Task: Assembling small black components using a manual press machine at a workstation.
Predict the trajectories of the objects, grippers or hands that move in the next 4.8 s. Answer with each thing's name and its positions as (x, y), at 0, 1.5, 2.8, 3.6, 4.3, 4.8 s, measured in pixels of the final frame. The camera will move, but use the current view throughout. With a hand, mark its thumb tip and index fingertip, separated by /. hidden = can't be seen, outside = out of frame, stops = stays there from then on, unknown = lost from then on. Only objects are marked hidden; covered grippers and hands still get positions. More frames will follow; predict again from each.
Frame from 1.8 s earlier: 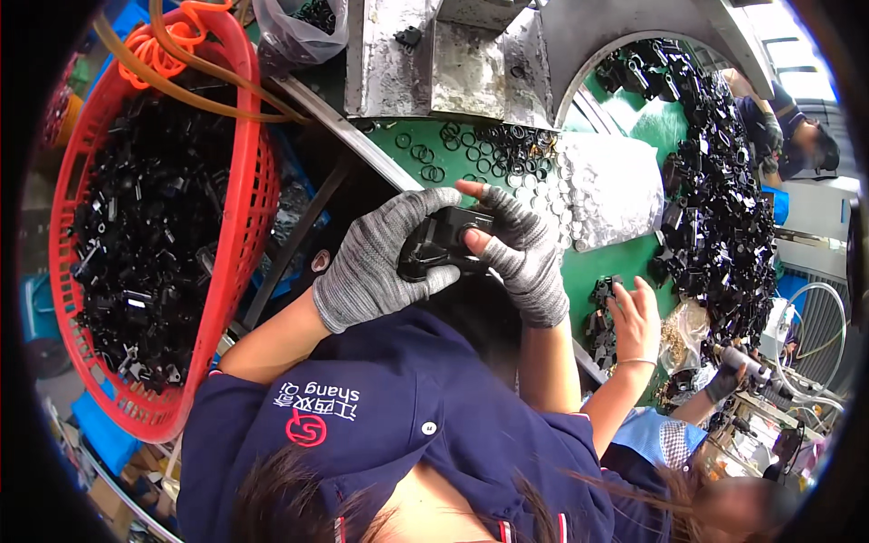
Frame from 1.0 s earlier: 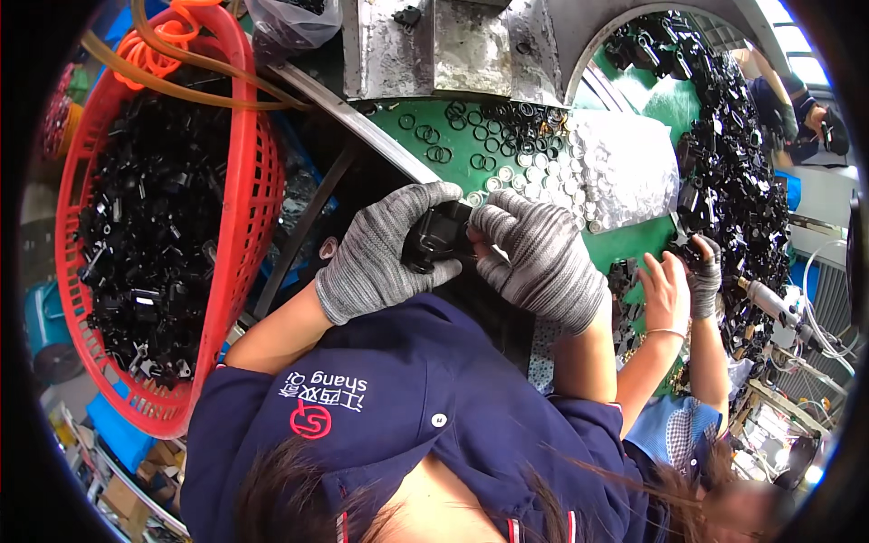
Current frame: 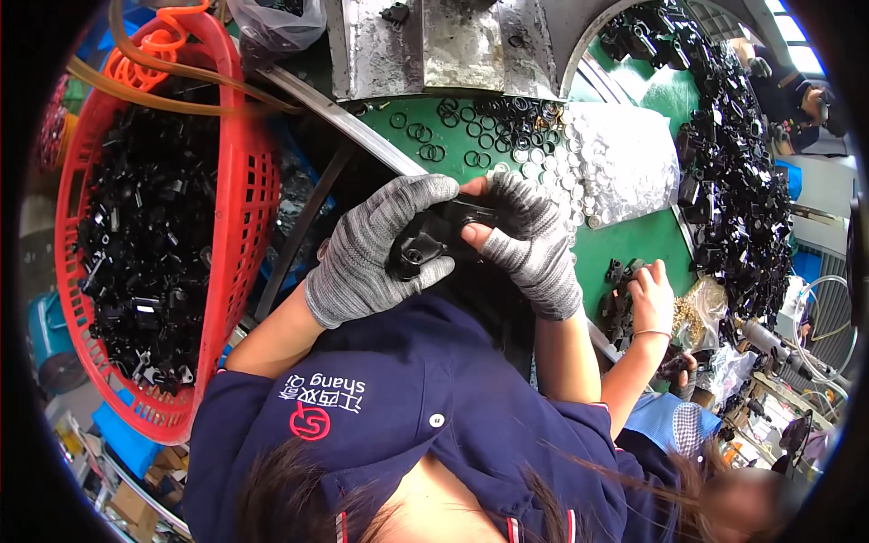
black plastic housing: (437, 235) (429, 190) (439, 177) outside stops
small round metal cap: hidden (456, 179) (474, 158) outside hidden hidden
left hand: (436, 262)/(449, 186) (443, 226)/(430, 145) (457, 222)/(432, 130) (477, 6)/outside outside outside
right hand: (464, 223)/(470, 191) (477, 186)/(474, 173) (476, 187)/(482, 160) (540, 167)/(538, 154) (534, 168)/(535, 156) (540, 161)/(546, 145)

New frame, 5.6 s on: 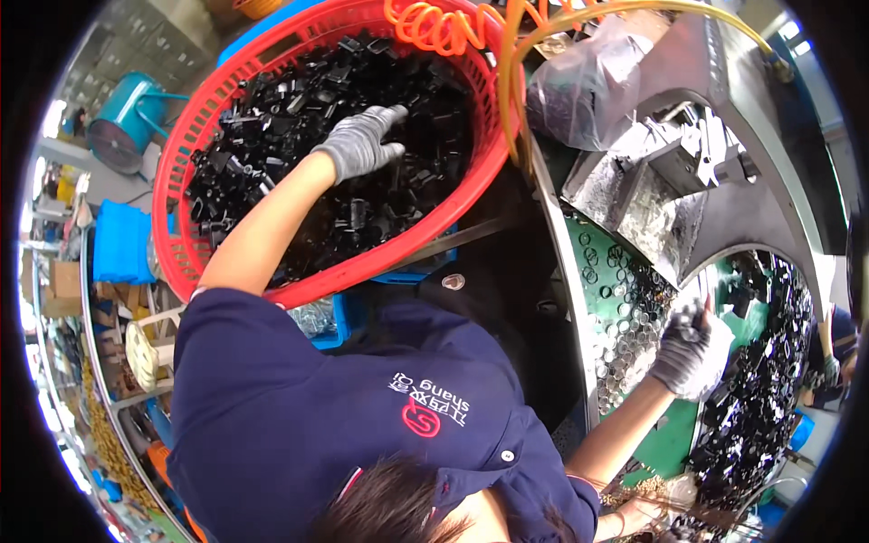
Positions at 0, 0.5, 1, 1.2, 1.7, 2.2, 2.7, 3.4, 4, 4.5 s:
black plastic housing: hidden hidden (371, 96) (468, 259) (591, 308) (595, 326) (587, 332) (560, 341) (582, 294) (588, 285)
left hand: (400, 149)/(401, 112) (431, 124)/(421, 83) (359, 88)/(373, 57) (464, 275)/(500, 169) (584, 317)/(600, 265) (586, 339)/(618, 278) (578, 349)/(615, 301) (540, 356)/(587, 311) (571, 318)/(587, 264) (586, 314)/(601, 257)
right hand: (700, 314)/(706, 297) (611, 292)/(618, 284) (602, 294)/(606, 289) (627, 285)/(627, 280) (625, 346)/(630, 338) (616, 344)/(626, 334) (600, 343)/(613, 320) (582, 349)/(583, 318) (619, 300)/(624, 288) (594, 314)/(624, 290)

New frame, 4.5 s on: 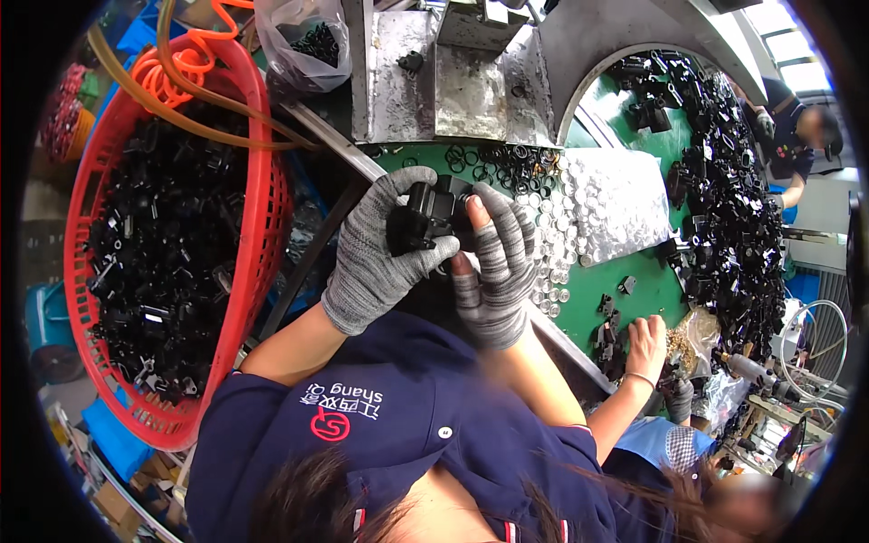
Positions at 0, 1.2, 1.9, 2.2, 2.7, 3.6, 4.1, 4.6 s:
black plastic housing: (429, 217) (477, 34) (478, 36) (550, 98) (616, 175) hidden hidden hidden
black plastic housing: hidden hidden hidden hidden hidden hidden (170, 213) (454, 276)
left hand: (450, 247)/(426, 178) (482, 47)/(456, 19) (488, 40)/(462, 12) unknown
right hand: (461, 239)/(470, 199) (540, 221)/(541, 204) (540, 221)/(539, 205) (542, 218)/(544, 201) (628, 170)/(611, 151) (481, 182)/(485, 173) (525, 164)/(518, 166) (485, 272)/(492, 258)

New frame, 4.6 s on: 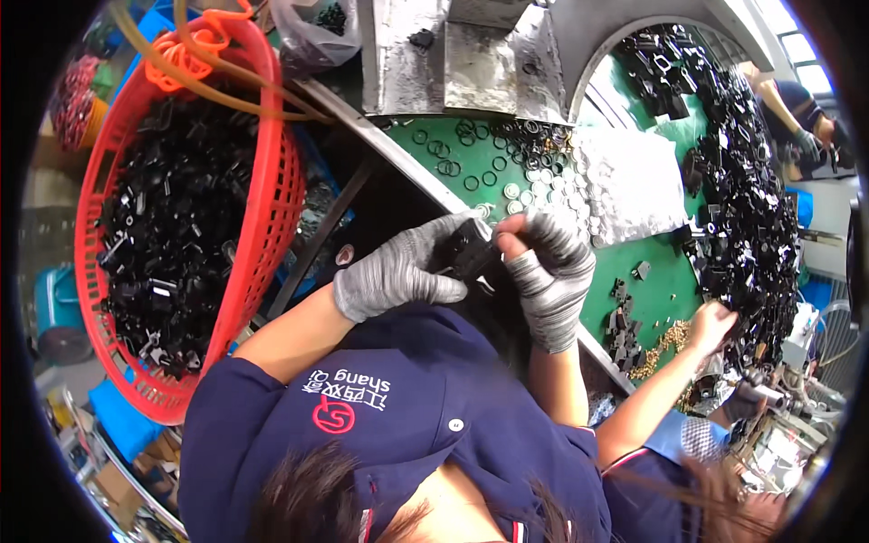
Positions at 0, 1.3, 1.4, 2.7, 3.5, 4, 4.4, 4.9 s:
black plastic housing: (466, 250) (464, 254) (451, 257) (466, 183) (497, 8) (494, 11) (498, 8) (558, 163)
small round metal cap: hidden hidden hidden (490, 166) outside hidden hidden hidden
left hand: (462, 292)/(479, 219) (448, 294)/(469, 214) (447, 288)/(462, 211) (475, 216)/(461, 132) (511, 28)/outside (510, 27)/outside (509, 24)/outside (514, 199)/(521, 127)
right hand: (497, 244)/(505, 229) (477, 246)/(470, 208) (474, 245)/(467, 209) (492, 173)/(505, 131) (567, 189)/(568, 172) (563, 192)/(565, 177) (566, 189)/(568, 174) (612, 163)/(590, 138)

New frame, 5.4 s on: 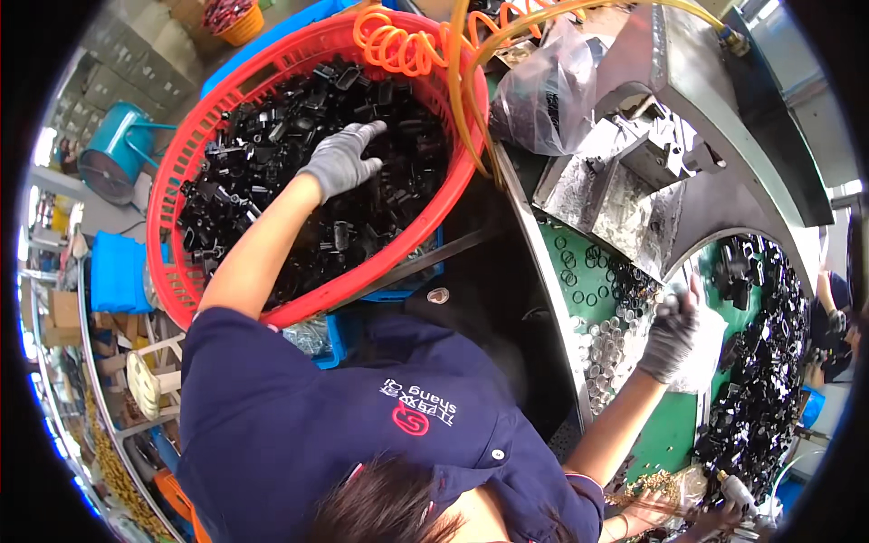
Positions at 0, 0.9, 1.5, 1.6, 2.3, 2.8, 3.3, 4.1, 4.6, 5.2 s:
black plastic housing: hidden (355, 178) (573, 279) (579, 276) (575, 302) (547, 319) (554, 302) (578, 303) (639, 197) (646, 163)
small round metal cap: hidden hidden hidden hidden hidden hidden hidden (601, 304) (650, 193) (659, 158)
left hand: (375, 162)/(378, 124) (339, 183)/(359, 113) (564, 275)/(576, 278) (565, 276)/(577, 284) (567, 305)/(577, 304) (536, 349)/(568, 291) (544, 331)/(559, 278) (564, 325)/(599, 267) (628, 217)/(630, 164) (643, 178)/(641, 142)
right hand: (687, 297)/(686, 275) (586, 265)/(591, 259) (589, 328)/(601, 326) (589, 318)/(597, 315) (601, 303)/(629, 283) (564, 320)/(572, 296) (651, 295)/(655, 290) (604, 299)/(620, 275) (636, 320)/(642, 310) (624, 311)/(625, 304)

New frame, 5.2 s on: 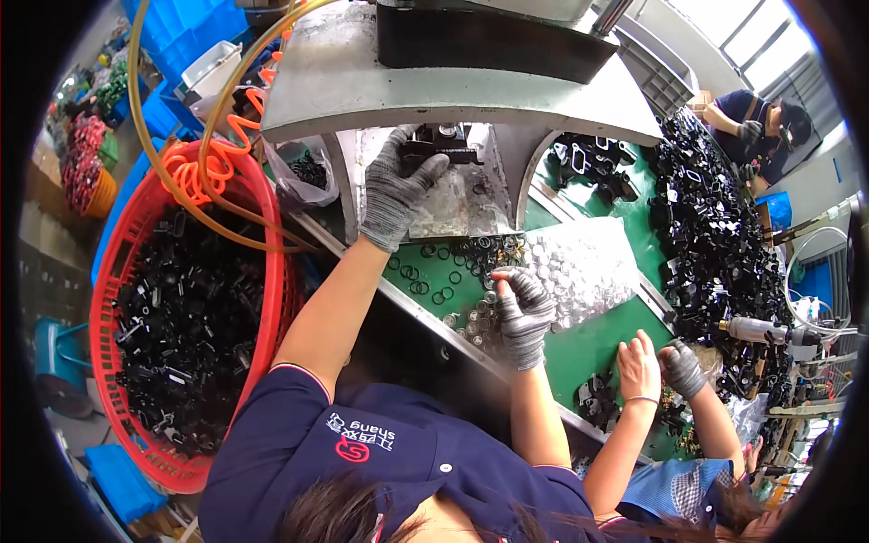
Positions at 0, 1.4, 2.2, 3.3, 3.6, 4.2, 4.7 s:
black plastic housing: (437, 144) (539, 241) hidden hidden hidden hidden hidden
black plastic housing: hidden hidden hidden (214, 311) (261, 338) (435, 279) (439, 275)
left hand: (441, 159)/(424, 128) (413, 330)/(411, 269) (273, 325)/(262, 300) (211, 313)/(232, 300) (194, 323)/(294, 309) (439, 278)/(439, 256) (433, 288)/(416, 249)
right hand: (499, 283)/(496, 276) (560, 231)/(543, 224) (481, 270)/(481, 263) (459, 267)/(464, 261) (472, 250)/(472, 250) (446, 312)/(453, 303) (446, 307)/(462, 281)

